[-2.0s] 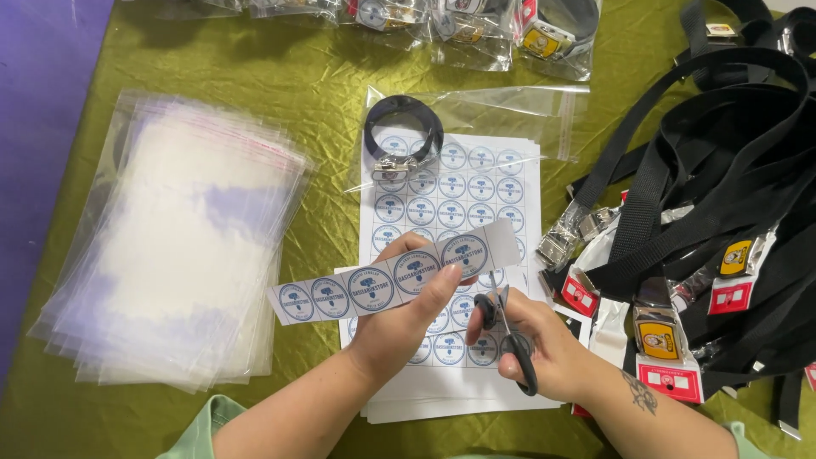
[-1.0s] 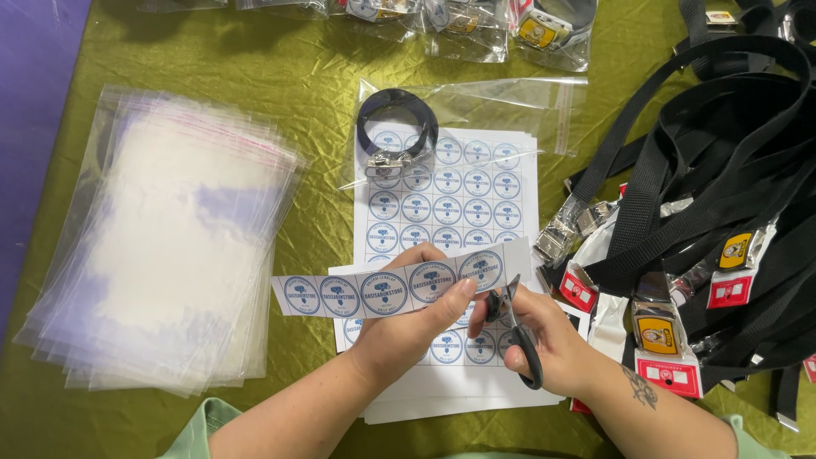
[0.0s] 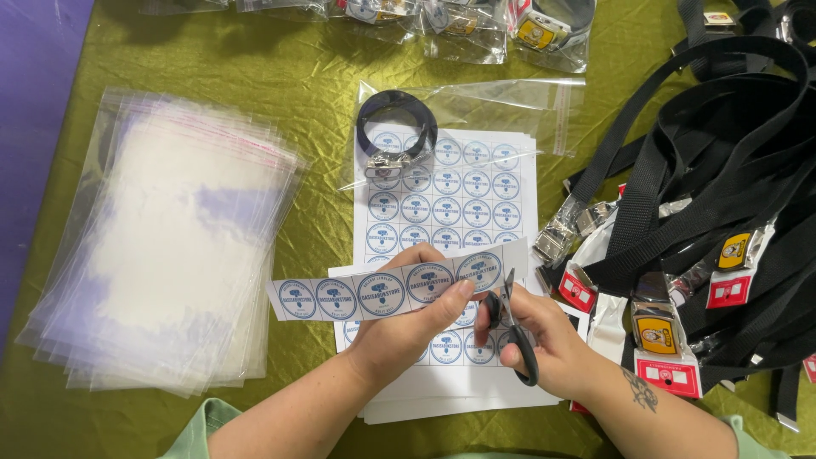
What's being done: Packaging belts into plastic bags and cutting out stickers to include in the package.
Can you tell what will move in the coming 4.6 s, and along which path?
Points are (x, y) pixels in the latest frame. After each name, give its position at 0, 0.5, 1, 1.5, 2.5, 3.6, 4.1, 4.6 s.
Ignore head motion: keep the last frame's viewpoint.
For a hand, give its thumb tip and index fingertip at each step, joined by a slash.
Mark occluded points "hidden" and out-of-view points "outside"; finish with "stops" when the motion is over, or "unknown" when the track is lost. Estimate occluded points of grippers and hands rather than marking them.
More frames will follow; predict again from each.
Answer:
strip of round blue logo stickers: (402, 287) (399, 288) (398, 287) (396, 288) (391, 292) (398, 295) (396, 291) (384, 270)
left hand: (468, 283)/(443, 294) (465, 281)/(438, 295) (465, 282)/(440, 294) (465, 281)/(438, 293) (463, 278)/(443, 291) (472, 283)/(446, 297) (471, 279)/(450, 291) (455, 257)/(471, 269)
right hand: (510, 353)/(483, 333) (504, 348)/(483, 335) (498, 344)/(483, 335) (493, 339)/(486, 335) (485, 338)/(484, 337) (492, 337)/(486, 338) (490, 332)/(485, 337) (500, 352)/(490, 347)

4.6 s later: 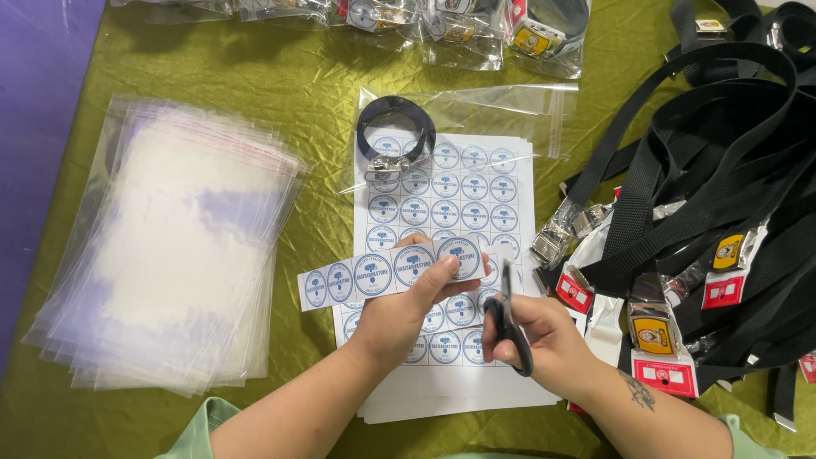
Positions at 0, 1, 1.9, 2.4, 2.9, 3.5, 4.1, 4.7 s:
black-handled scissors: (509, 321) (520, 308) (504, 330) (503, 330) (503, 329) (501, 326) (497, 318) (496, 313)
strip of round blue logo stickers: (385, 272) (391, 261) (415, 284) stops
left hand: (454, 259)/(470, 272) (440, 258)/(456, 264) (469, 276)/(456, 332) (467, 276)/(461, 315) (473, 278)/(458, 331) (464, 276)/(466, 291) (463, 275)/(471, 284) (463, 274)/(461, 289)
right hand: (499, 352)/(489, 348) (495, 331)/(491, 328) (494, 358)/(467, 330) (493, 356)/(468, 330) (493, 355)/(470, 331) (491, 351)/(476, 341) (482, 344)/(480, 344) (481, 338)/(483, 341)

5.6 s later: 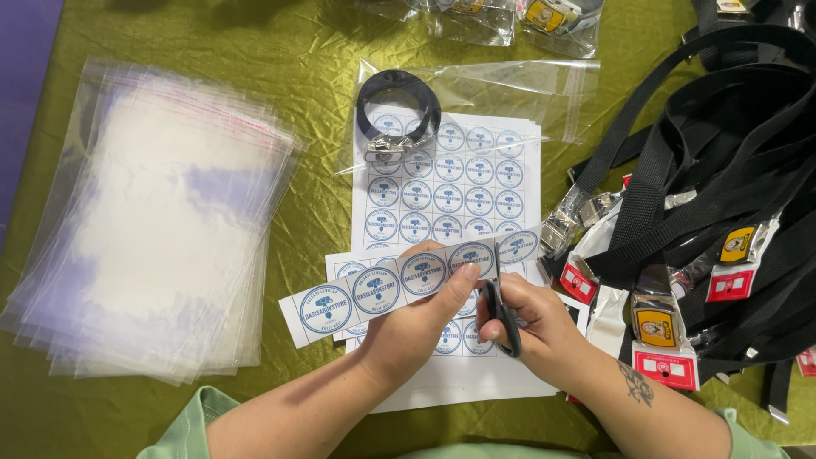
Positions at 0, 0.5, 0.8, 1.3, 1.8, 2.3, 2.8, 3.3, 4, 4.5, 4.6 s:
black-handled scissors: (500, 303) (501, 301) (501, 300) (495, 309) (513, 281) (484, 318) stops
strip of round blue logo stickers: (414, 278) (413, 280) (413, 279) (404, 270) (381, 242) (383, 246) (389, 246) (393, 239) (416, 252) (415, 292) (415, 292)
single round blue logo sticker: (516, 246) (518, 249) (520, 252) (505, 247) (469, 216) (463, 217) (472, 222) (475, 220) (502, 249) (538, 230) (569, 218)
left hand: (471, 266)/(456, 290) (473, 265)/(463, 285) (472, 265)/(462, 288) (470, 264)/(449, 264) (450, 233)/(442, 222) (439, 242)/(445, 237) (448, 244)/(451, 239) (449, 240)/(449, 242) (479, 264)/(476, 263) (522, 317)/(516, 326) (505, 304)/(501, 303)
right hand: (486, 329)/(481, 329) (487, 326)/(484, 330) (485, 322)/(486, 328) (484, 327)/(481, 337) (522, 302)/(537, 275) (490, 314)/(492, 304) (470, 263)/(486, 240) (552, 291)/(547, 274) (516, 276)/(522, 242) (550, 230)/(546, 242) (580, 220)/(569, 228)

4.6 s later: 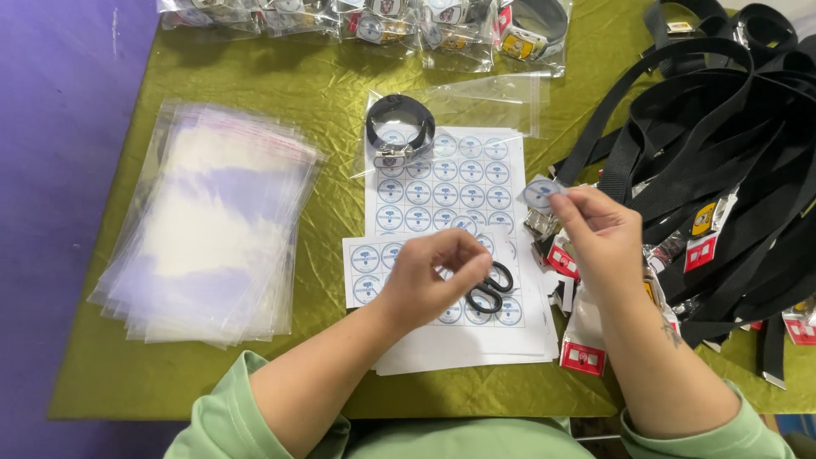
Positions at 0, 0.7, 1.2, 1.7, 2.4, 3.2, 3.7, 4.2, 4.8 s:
single round blue logo sticker: (542, 194) (503, 114) (502, 141) (457, 148) (421, 169) (417, 163) (425, 158) (407, 171) (399, 170)
coiled black belt in a clear plastic bag: (400, 129) (400, 129) (420, 143) (427, 146) (428, 153) (430, 157) stops
left hand: (491, 262)/(490, 265) (375, 174)/(362, 144) (397, 185)/(384, 151) (404, 194)/(395, 156) (413, 192)/(400, 159) (424, 194)/(393, 157) stops
right hand: (551, 194)/(544, 202) (514, 113)/(509, 110) (524, 143)/(507, 144) (471, 151)/(467, 147) (441, 168)/(429, 174) (434, 156)/(419, 158) (442, 149)/(432, 149) (426, 170)/(417, 170) (428, 166)/(414, 171)

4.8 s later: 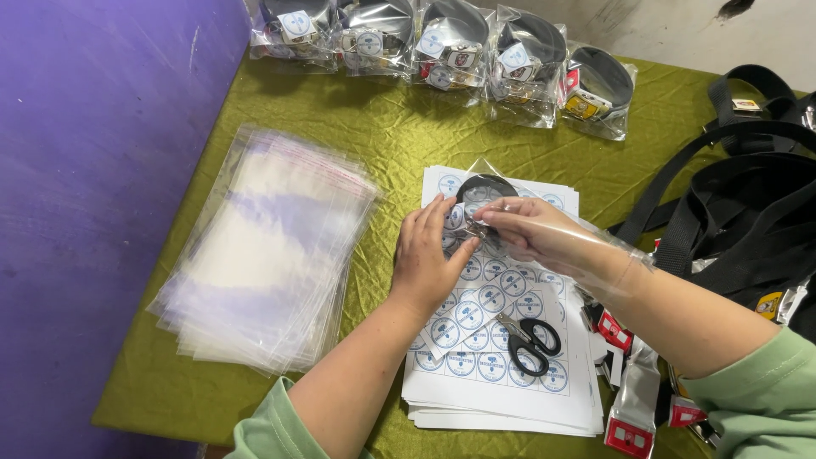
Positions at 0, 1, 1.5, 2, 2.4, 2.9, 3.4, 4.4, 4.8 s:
single round blue logo sticker: (458, 215) hidden hidden hidden hidden hidden hidden (536, 273) (539, 283)
coiled black belt in a clear plastic bag: (486, 208) (487, 209) (486, 216) (489, 219) (493, 223) (499, 234) (492, 237) (493, 235) (499, 246)
left hand: (478, 242)/(453, 203) (469, 240)/(461, 208) (489, 255)/(471, 248) (469, 228)/(459, 212) (466, 222)/(459, 203) (464, 215)/(452, 183) (464, 218)/(469, 203) (463, 220)/(472, 205) (471, 224)/(475, 207)
right hand: (487, 216)/(472, 218) (512, 232)/(489, 230) (714, 172)/(715, 160) (548, 231)/(542, 237) (546, 224)/(546, 226) (598, 216)/(597, 222) (601, 215)/(589, 209) (583, 223)/(570, 207) (581, 227)/(570, 219)

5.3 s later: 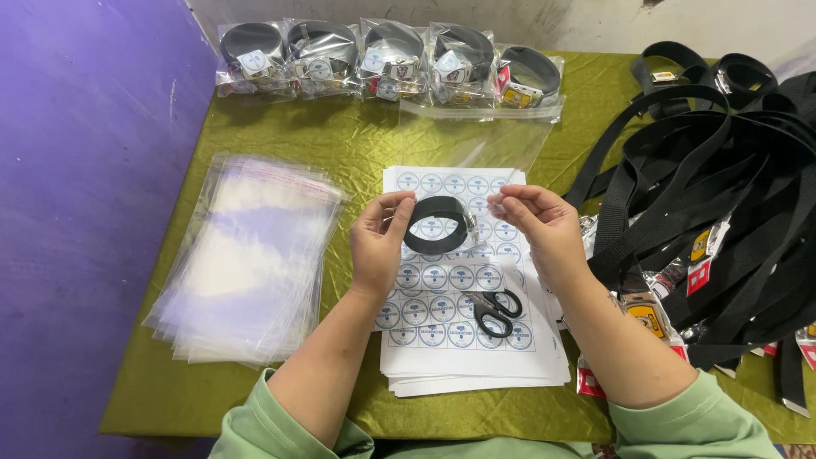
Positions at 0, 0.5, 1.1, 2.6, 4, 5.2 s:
single round blue logo sticker: (474, 252) (469, 255) (471, 257) (484, 275) (434, 251) (512, 74)
coiled black belt in a clear plastic bag: (437, 226) (435, 226) (431, 232) (439, 243) (452, 214) (531, 64)
left hand: (411, 201)/(414, 197) (399, 194)/(402, 194) (392, 194)/(387, 189) (391, 193)/(399, 195) (432, 216)/(428, 206) (425, 215)/(428, 209)
right hand: (506, 200)/(500, 189) (504, 201)/(509, 186) (501, 203)/(505, 196) (510, 207)/(512, 203) (477, 224)/(473, 217) (547, 59)/(545, 69)

